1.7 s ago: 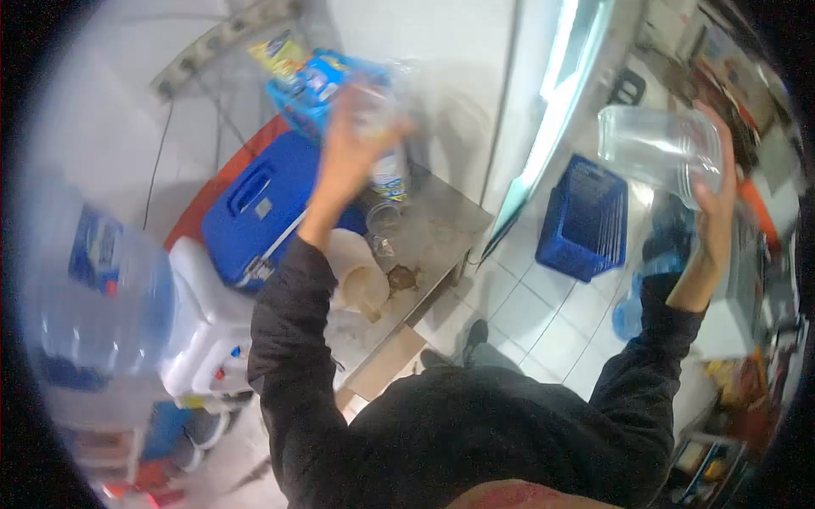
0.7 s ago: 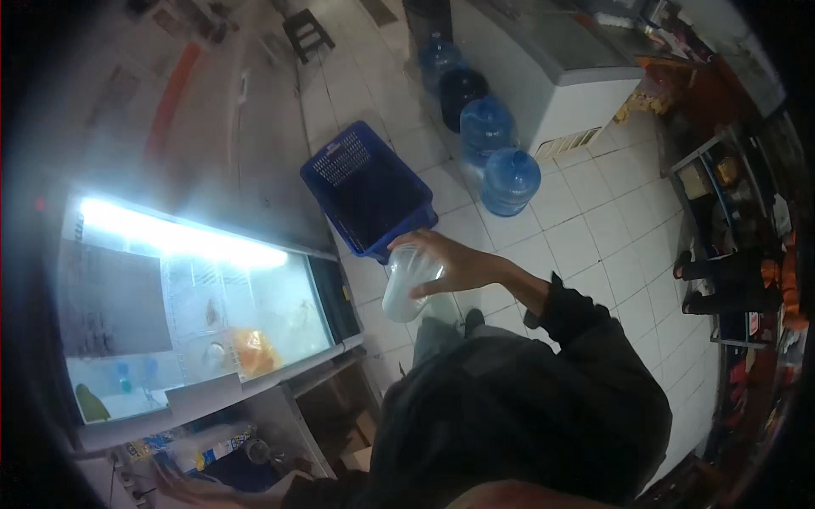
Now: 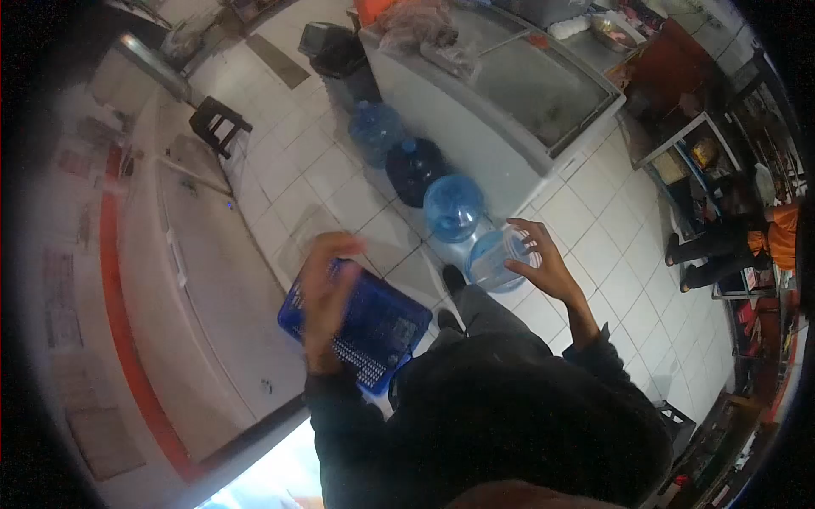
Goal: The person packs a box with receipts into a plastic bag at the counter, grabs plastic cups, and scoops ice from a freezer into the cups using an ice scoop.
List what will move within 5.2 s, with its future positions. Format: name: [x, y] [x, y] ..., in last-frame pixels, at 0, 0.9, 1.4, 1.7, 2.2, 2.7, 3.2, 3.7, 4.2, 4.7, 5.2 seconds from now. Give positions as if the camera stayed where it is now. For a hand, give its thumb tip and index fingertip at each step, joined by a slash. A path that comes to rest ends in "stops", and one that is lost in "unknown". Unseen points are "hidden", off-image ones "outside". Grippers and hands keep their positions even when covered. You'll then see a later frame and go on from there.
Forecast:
stack of clear plastic cups: [506, 255] [375, 64] [348, 23] [353, 29] [372, 30] [497, 65] [511, 77] [514, 103] [511, 84] [504, 76] [463, 33]
sliding glass freezer lid: [458, 45] [458, 45] [458, 45] [458, 45] [458, 45] [458, 45] [459, 39] [456, 39] [465, 50] [491, 66] [514, 94]
plastic bag of dark sachets: [452, 57] [452, 57] [452, 51] [458, 15] [471, 29] [471, 29] [471, 29] [471, 29] [481, 42] [514, 55] [555, 85]
large clear plastic bag of packets: [414, 32] [414, 32] [414, 32] [414, 32] [414, 30] [416, 41] [416, 41] [416, 41] [423, 55] [453, 69] [501, 104]
small translucent bag of brown packets: hidden [405, 25] [405, 25] [405, 25] [405, 25] [405, 25] [405, 25] [405, 25] [421, 27] [448, 33] [489, 50]
bundle of brown sachets: hidden hidden hidden hidden hidden hidden hidden hidden hidden [446, 6] [482, 20]
steel bowl with blue ladle: hidden outside outside outside outside outside outside outside outside [500, 2] [529, 16]
left hand: [356, 267]/[351, 238] [378, 74]/[375, 55] [348, 31]/[347, 17] [354, 35]/[355, 24] [377, 38]/[370, 24] [372, 15]/[373, 12] [396, 12]/[398, 11] [403, 10]/[404, 11] [421, 13]/[421, 16] [436, 13]/[435, 18] [467, 28]/[469, 35]
right hand: [508, 266]/[511, 223] [428, 55]/[450, 23] [452, 55]/[461, 53] [467, 1]/[469, 5] [404, 30]/[423, 14] [480, 60]/[516, 73] [503, 72]/[528, 85] [498, 94]/[518, 106] [505, 79]/[521, 88] [502, 67]/[518, 86] [442, 28]/[484, 35]

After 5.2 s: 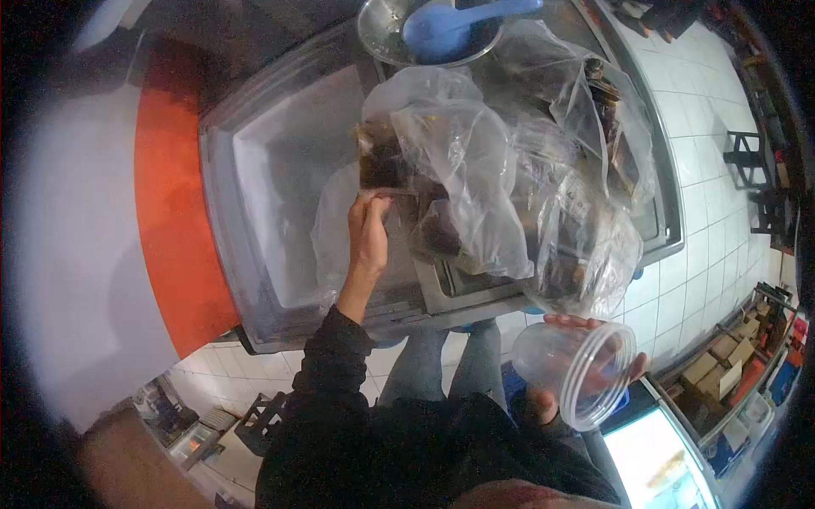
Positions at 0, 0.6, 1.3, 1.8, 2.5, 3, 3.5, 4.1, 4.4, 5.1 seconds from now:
stack of clear plastic cups: [576, 369] [437, 298] [413, 290] [468, 342] [549, 376] [512, 342] [633, 245] [499, 287] [555, 226] [564, 141]
clear plastic cup: hidden hidden hidden hidden hidden hidden hidden hidden [464, 264] [281, 212]
plastic bag of dark sachets: [592, 115] [588, 109] [588, 109] [588, 109] [588, 109] [588, 109] [601, 86] [591, 102] [591, 102] hidden
large clear plastic bag of packets: [576, 235] [572, 224] [572, 224] [572, 224] [572, 224] [572, 224] [585, 182] [588, 193] stops
small translucent bag of brown packets: [452, 172] [437, 165] [437, 165] [437, 165] [469, 152] [463, 137] [460, 114] [481, 121] stops
bundle of brown sachets: [382, 153] [332, 188] [329, 216] [311, 201] [472, 113] [469, 128] [465, 102] [472, 99] [472, 99] hidden
left hand: [381, 197]/[395, 196] [417, 346]/[406, 258] [348, 219]/[334, 203] [306, 201]/[294, 186] [521, 116]/[492, 96] [494, 197]/[431, 151] [461, 160]/[454, 102] [508, 336]/[507, 234] [448, 321]/[442, 231] [277, 211]/[280, 194]
right hand: [539, 413]/[650, 365] [420, 338]/[481, 271] [403, 334]/[457, 250] [456, 387]/[502, 318] [534, 417]/[574, 353] [496, 376]/[544, 326] [665, 274]/[662, 242] [509, 322]/[520, 258] [553, 261]/[574, 204] [556, 183]/[572, 160]

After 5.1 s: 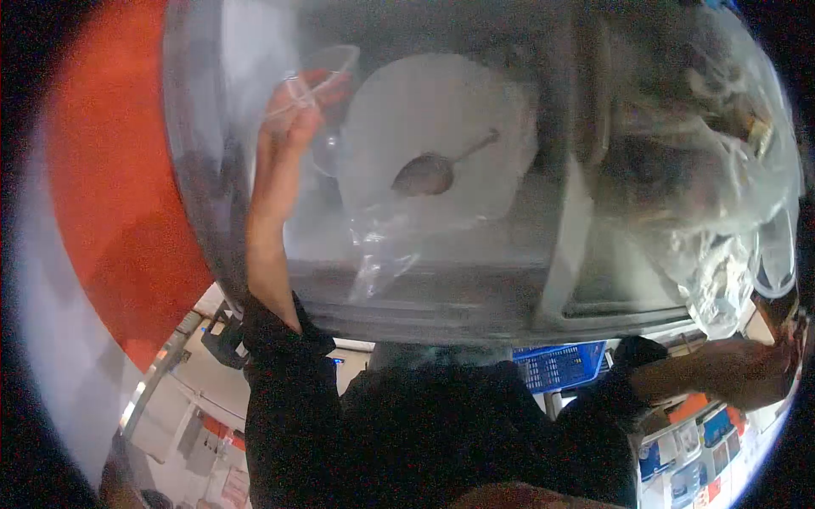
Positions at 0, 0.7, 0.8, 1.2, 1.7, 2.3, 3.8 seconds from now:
clear plastic cup: [321, 108] [253, 102] [238, 103] [242, 98] [217, 101] [192, 109] [205, 108]
metal ice scoop: [430, 172] [412, 169] [375, 144] [351, 102] [362, 101] [346, 109] [428, 27]
left hand: [317, 107]/[320, 71] [257, 110]/[258, 82] [232, 106]/[245, 80] [232, 99]/[244, 77] [214, 105]/[218, 78] [175, 109]/[187, 80] [198, 110]/[203, 79]
right hand: [753, 286]/[768, 269] [432, 176]/[426, 166] [381, 139]/[388, 129] [363, 1]/[349, 34] [327, 45]/[347, 75] [327, 24]/[338, 54] outside/[415, 3]

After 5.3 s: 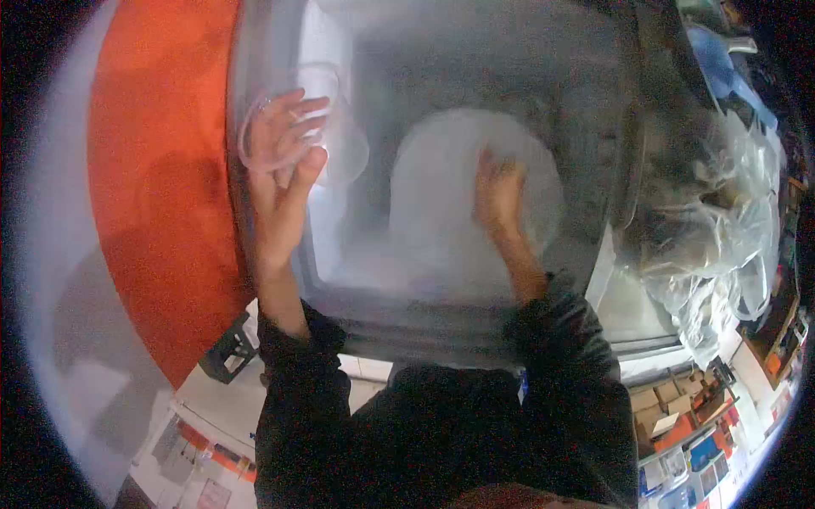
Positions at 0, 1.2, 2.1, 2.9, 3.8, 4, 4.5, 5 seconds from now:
clear plastic cup: [309, 134] [450, 305] [470, 318] [342, 144] [372, 123] [377, 124] [383, 128] [377, 125]
metal ice scoop: [494, 185] [475, 183] [461, 199] [466, 205] [485, 194] [452, 176] [447, 190] [449, 228]
left hand: [325, 143]/[299, 97] [456, 344]/[446, 285] [465, 354]/[470, 301] [393, 195]/[334, 102] [400, 141]/[351, 96] [407, 145]/[351, 95] [412, 150]/[364, 96] [408, 145]/[357, 93]
right hand: [488, 126]/[481, 144] [505, 196]/[499, 183] [476, 192]/[483, 188] [500, 190]/[502, 184] [521, 177]/[531, 176] [469, 185]/[469, 182] [464, 193]/[468, 190] [469, 220]/[470, 209]

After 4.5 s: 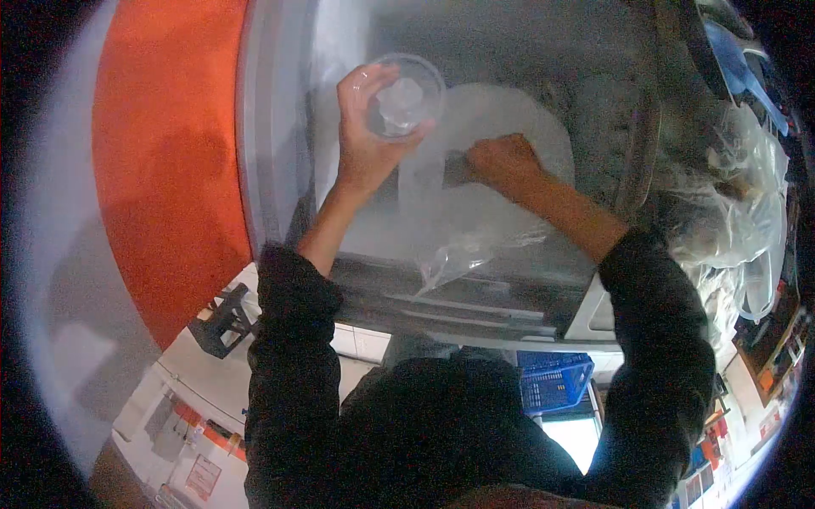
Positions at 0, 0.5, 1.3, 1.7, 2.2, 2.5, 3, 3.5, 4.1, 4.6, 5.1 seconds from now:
stack of clear plastic cups: [760, 280] [760, 280] [760, 280] [760, 280] [760, 280] [760, 280] [760, 280] [760, 280] [794, 294] hidden hidden
clear plastic cup: [401, 98] [398, 94] [395, 95] [408, 105] [407, 100] [386, 107] [380, 222] [630, 339] stops
metal ice scoop: [458, 168] [458, 206] [476, 201] [475, 105] [506, 158] [538, 226] [592, 387] [687, 423] hidden hidden hidden
left hand: [427, 124]/[384, 67] [424, 118]/[376, 64] [416, 116]/[376, 63] [436, 131]/[396, 70] [432, 127]/[372, 63] [428, 135]/[367, 65] [521, 297]/[434, 106] [630, 414]/[684, 385] unknown
right hand: [475, 171]/[479, 169] [479, 199]/[480, 188] [512, 189]/[519, 185] [521, 107]/[537, 100] [544, 141]/[558, 137] [599, 266]/[613, 247] [598, 419]/[605, 407] [661, 455]/[670, 435] [770, 374]/[778, 364] unknown

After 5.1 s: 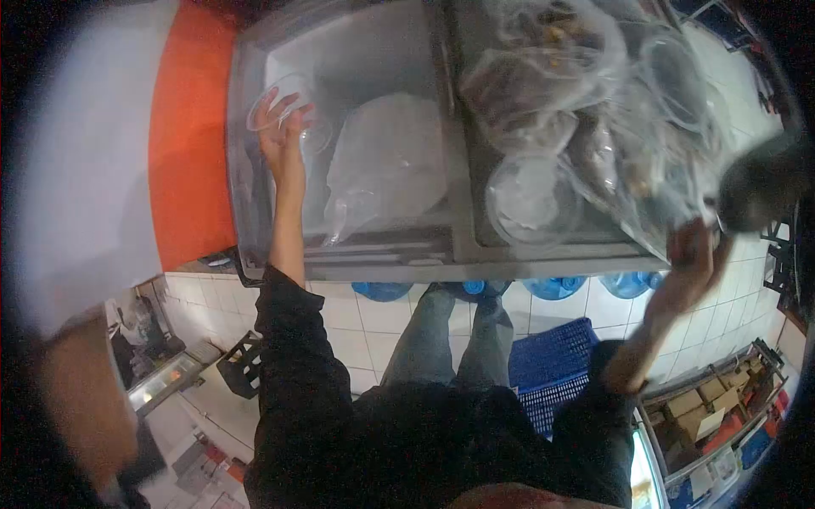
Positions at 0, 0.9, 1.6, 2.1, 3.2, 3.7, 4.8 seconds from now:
clear plastic cup: [290, 115] [307, 140] [414, 195] [415, 207] [443, 316] [396, 202] [420, 181]
metal ice scoop: [762, 188] [393, 133] [554, 85] [568, 121] [564, 222] [500, 255] [453, 184]
left hand: [297, 110]/[277, 90] [286, 130]/[324, 127] [400, 242]/[434, 168] [417, 253]/[434, 177] [482, 369]/[448, 264] [402, 232]/[382, 178] [439, 210]/[409, 156]
right hand: [704, 221]/[709, 200] [427, 157]/[424, 137] [487, 170]/[554, 144] [535, 211]/[560, 181] [513, 344]/[547, 286] [480, 319]/[503, 297] [465, 263]/[471, 228]

